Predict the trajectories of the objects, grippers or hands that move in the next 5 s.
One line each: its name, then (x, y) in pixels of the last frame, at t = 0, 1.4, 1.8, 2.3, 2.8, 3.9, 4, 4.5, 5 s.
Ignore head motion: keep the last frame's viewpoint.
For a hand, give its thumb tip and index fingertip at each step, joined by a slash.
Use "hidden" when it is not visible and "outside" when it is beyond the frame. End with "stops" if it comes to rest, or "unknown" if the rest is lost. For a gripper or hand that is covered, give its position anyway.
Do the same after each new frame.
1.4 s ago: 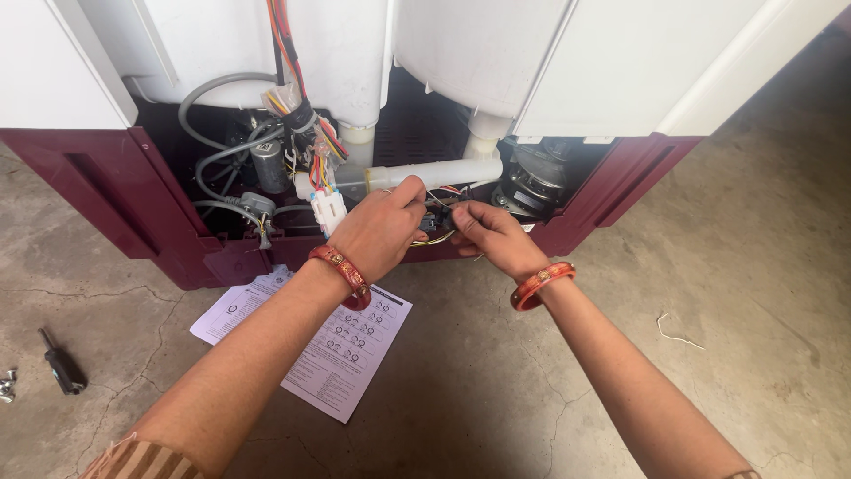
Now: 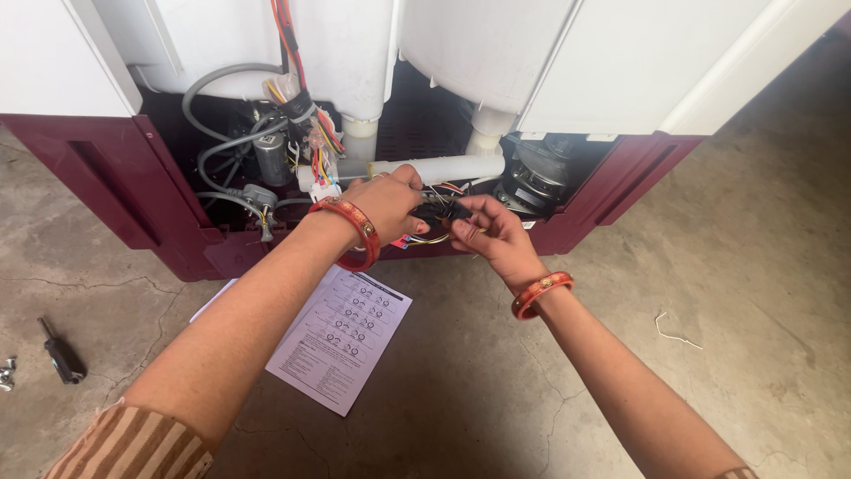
black wire connector: (443, 212) (436, 220) (437, 223) (437, 226) (436, 234) (445, 220) (444, 219) (447, 209) (441, 213)
right hand: (458, 227)/(455, 206) (449, 231)/(443, 214) (451, 227)/(442, 214) (454, 243)/(444, 218) (450, 246)/(439, 222) (471, 211)/(463, 228) (469, 210)/(468, 235) (462, 220)/(457, 196) (470, 225)/(469, 211)

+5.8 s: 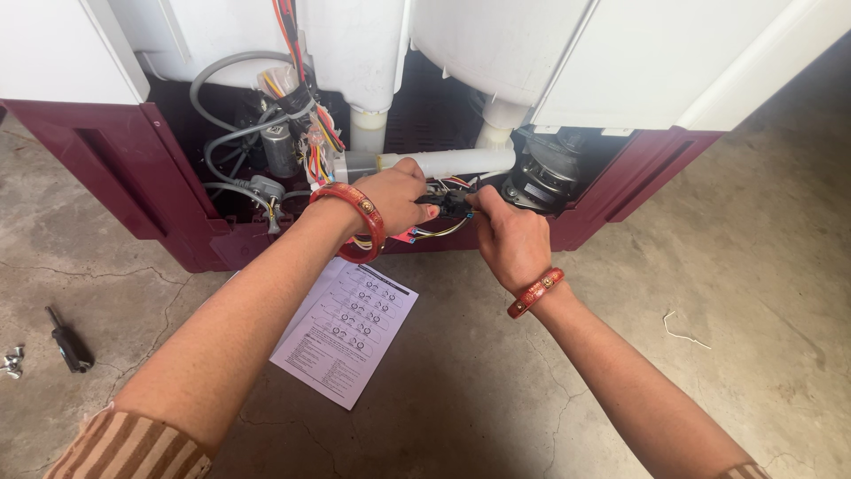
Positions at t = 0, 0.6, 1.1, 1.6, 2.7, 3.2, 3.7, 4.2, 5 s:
black wire connector: (449, 204) (442, 201) (442, 203) (439, 205) (446, 204) (454, 209) (473, 206) (454, 196) (442, 211)
left hand: (437, 211)/(416, 205) (427, 215)/(411, 202) (428, 223)/(420, 195) (422, 222)/(413, 198) (429, 214)/(417, 193) (415, 214)/(434, 198) (402, 218)/(409, 209) (422, 224)/(410, 206) (427, 227)/(404, 211)
right hand: (479, 213)/(473, 199) (465, 226)/(463, 196) (467, 206)/(469, 191) (458, 218)/(461, 197) (471, 195)/(463, 202) (439, 214)/(439, 210) (450, 216)/(473, 208) (471, 202)/(478, 185) (454, 228)/(456, 205)

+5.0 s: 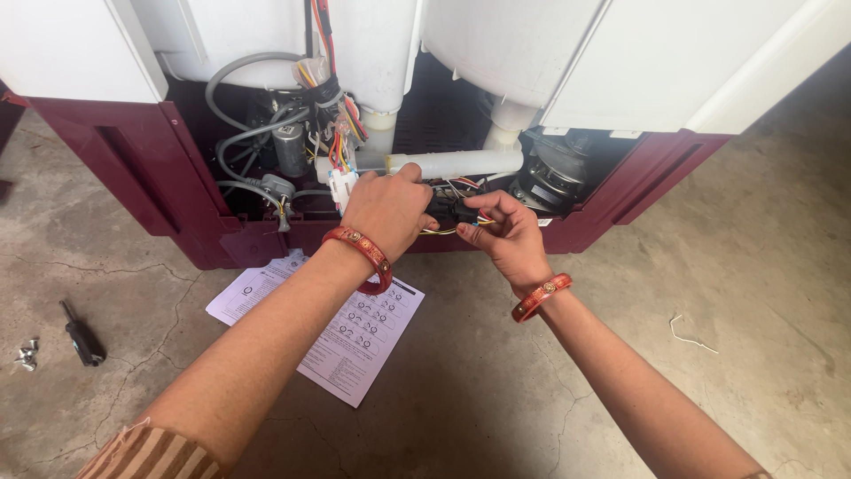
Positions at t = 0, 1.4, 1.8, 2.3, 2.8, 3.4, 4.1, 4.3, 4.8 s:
black wire connector: (452, 212) (463, 197) (456, 202) (453, 209) stops
left hand: (437, 228)/(414, 212) (429, 208)/(422, 202) (431, 205)/(426, 203) (429, 210)/(421, 216) (430, 208)/(424, 214) (435, 212)/(427, 215) (431, 213)/(425, 215) (435, 213)/(426, 211) (426, 213)/(429, 194)
right hand: (463, 229)/(465, 206) (488, 196)/(475, 185) (479, 207)/(467, 189) (473, 217)/(462, 197) (473, 216)/(463, 197) (472, 222)/(465, 197) (466, 221)/(458, 199) (462, 217)/(455, 195) (475, 213)/(465, 195)

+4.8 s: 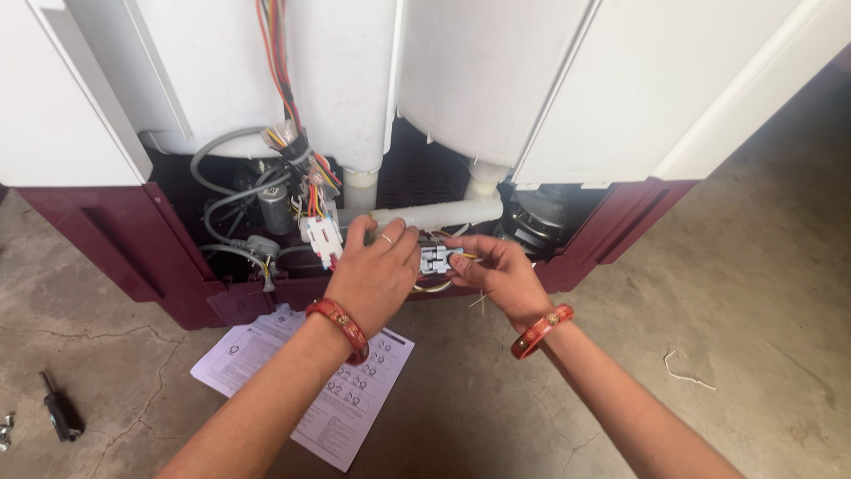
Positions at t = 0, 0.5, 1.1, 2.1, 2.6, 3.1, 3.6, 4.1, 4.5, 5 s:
multicoloured wiring harness with white plug: (320, 220) (320, 220) (320, 220) (320, 220) (320, 220) (370, 228) (409, 167) (394, 162) (387, 128) (410, 76)
black wire connector: (433, 259) (438, 268) (434, 260) (430, 255) (408, 266) (428, 260) (472, 215) (460, 204) (451, 229) (439, 260)
left hand: (406, 266)/(409, 247) (412, 272)/(412, 260) (404, 260)/(406, 250) (412, 255)/(414, 242) (343, 304)/(339, 296) (384, 275)/(373, 245) (429, 196)/(420, 205) (410, 161)/(382, 137) (404, 109)/(354, 76) (413, 75)/(409, 70)
right hand: (456, 262)/(445, 244) (451, 270)/(443, 257) (443, 271)/(449, 254) (429, 272)/(433, 242) (409, 287)/(425, 259) (414, 276)/(425, 243) (453, 226)/(471, 195) (412, 244)/(422, 192) (418, 218)/(422, 177) (424, 206)/(439, 181)

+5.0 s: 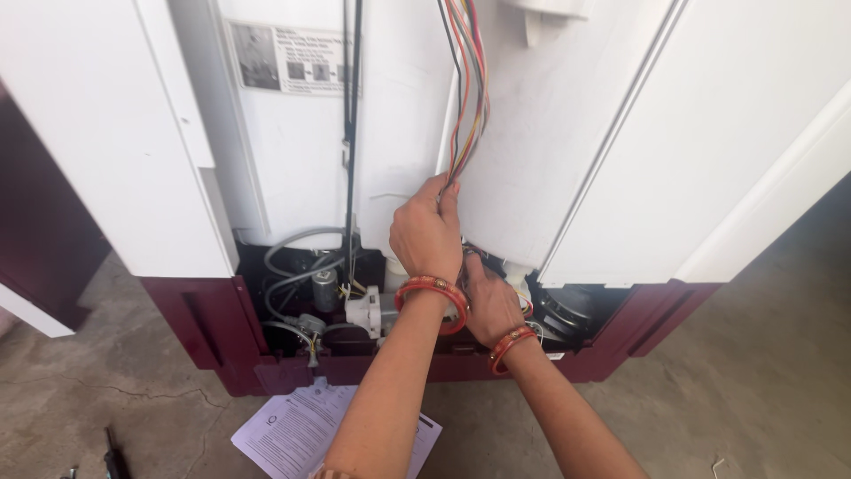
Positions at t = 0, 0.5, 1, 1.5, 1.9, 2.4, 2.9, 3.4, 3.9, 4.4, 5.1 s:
multicoloured wiring harness with white plug: (448, 186) (419, 180) (434, 138) (482, 147) (509, 144) (426, 323) (413, 339) stops
black wire connector: (469, 338) (457, 367) stops
white twist tie: (717, 467) (717, 467) (717, 467) (717, 467) (717, 467) (717, 467) (717, 467) (717, 467) (717, 467) (558, 240) (550, 219)
left hand: (451, 185)/(447, 179) (425, 176)/(420, 173) (430, 126)/(431, 121) (477, 146)/(484, 125) (501, 136)/(505, 129) (471, 176)/(456, 149) (637, 297)/(634, 272) (619, 309)/(637, 294) (616, 300)/(625, 294) (598, 268)/(604, 233) (572, 267)/(581, 270)
right hand: (455, 286)/(469, 264) (437, 224)/(450, 192) (435, 180)/(432, 167) (486, 167)/(493, 147) (513, 155)/(513, 127) (544, 182)/(549, 190) (714, 309)/(719, 317) (701, 332)/(710, 333) (638, 304)/(638, 285) (618, 295)/(630, 242) (597, 274)/(587, 269)

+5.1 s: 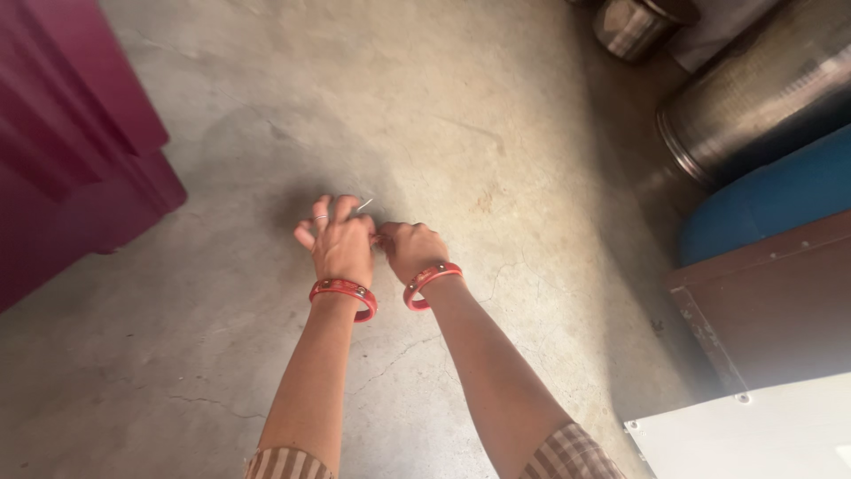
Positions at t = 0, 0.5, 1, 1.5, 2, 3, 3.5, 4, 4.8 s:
multicoloured wiring harness with white plug: (237, 342) (237, 342) (237, 342) (237, 342) (237, 342) (160, 156) (205, 145) (221, 151) (239, 111)
white twist tie: (367, 209) (369, 214) (371, 219) (374, 225) (347, 185) (267, 168) (164, 110) (162, 56) outside
left hand: (365, 240)/(373, 240) (356, 251)/(360, 237) (361, 246)/(362, 257) (372, 247)/(372, 243) (363, 196)/(365, 214) (242, 158)/(239, 171) (194, 140)/(173, 132) (212, 149)/(205, 135) (236, 103)/(232, 101)
right hand: (384, 239)/(380, 238) (394, 243)/(392, 244) (386, 243)/(388, 244) (403, 220)/(412, 210) (377, 176)/(370, 182) (307, 168)/(309, 159) (267, 127)/(283, 110) (270, 84)/(277, 79) (264, 70)/(279, 93)

